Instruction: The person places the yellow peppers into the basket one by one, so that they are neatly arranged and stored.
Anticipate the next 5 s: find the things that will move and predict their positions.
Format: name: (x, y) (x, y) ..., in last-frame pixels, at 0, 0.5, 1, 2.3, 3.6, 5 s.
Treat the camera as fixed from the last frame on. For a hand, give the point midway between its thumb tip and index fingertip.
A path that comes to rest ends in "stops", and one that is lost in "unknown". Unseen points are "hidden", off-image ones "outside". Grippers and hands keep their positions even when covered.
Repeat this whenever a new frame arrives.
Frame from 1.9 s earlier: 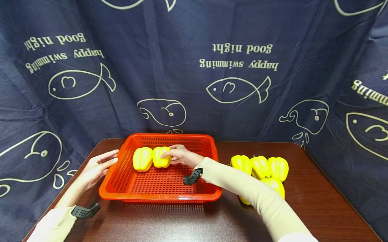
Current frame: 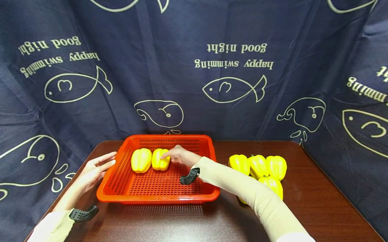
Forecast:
right hand: (164, 156) (165, 150) (165, 148) (192, 141) (245, 144) (284, 161)

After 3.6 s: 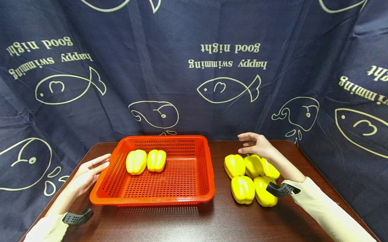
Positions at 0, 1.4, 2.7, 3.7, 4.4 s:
right hand: (240, 144) (279, 160) (277, 164) (275, 165) (280, 163)

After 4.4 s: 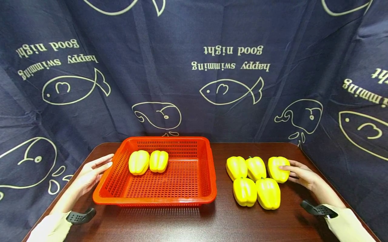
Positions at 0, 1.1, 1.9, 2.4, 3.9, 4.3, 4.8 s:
yellow bell pepper: (279, 169) (282, 158) (266, 152) (251, 150) (210, 152) (199, 151) (189, 153)
right hand: (283, 166) (285, 154) (270, 148) (255, 145) (213, 146) (204, 145) (193, 147)

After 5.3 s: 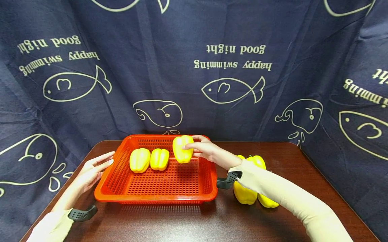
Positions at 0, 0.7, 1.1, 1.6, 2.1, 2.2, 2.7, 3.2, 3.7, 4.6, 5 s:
yellow bell pepper: (183, 149) (177, 151) (176, 155) (177, 157) (177, 159) stops
right hand: (187, 143) (180, 146) (180, 149) (180, 152) (181, 155) (181, 155) (183, 156) (184, 152) (188, 147) (206, 140) (221, 133)

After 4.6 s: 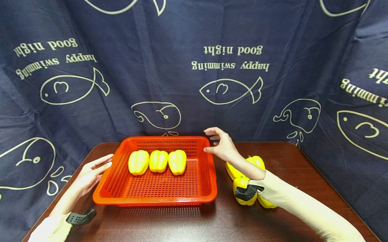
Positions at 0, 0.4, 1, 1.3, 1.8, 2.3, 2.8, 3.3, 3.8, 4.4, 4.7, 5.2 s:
right hand: (205, 141) (219, 134) (232, 137) (242, 139) (251, 146) (258, 152) (264, 159) (267, 166) (270, 173) (273, 182) (271, 186) (270, 186)

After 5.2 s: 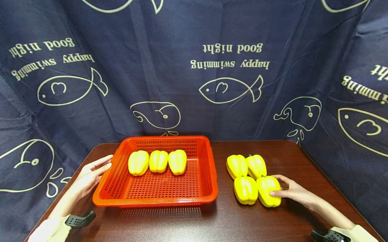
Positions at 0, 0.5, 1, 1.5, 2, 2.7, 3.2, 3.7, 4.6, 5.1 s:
yellow bell pepper: (269, 191) (269, 191) (269, 192) (270, 191) (272, 188) (265, 181) (256, 173) (245, 167) (219, 159) (198, 162)
right hand: (272, 185) (276, 187) (276, 186) (276, 186) (278, 182) (272, 174) (261, 169) (251, 162) (225, 154) (204, 156)

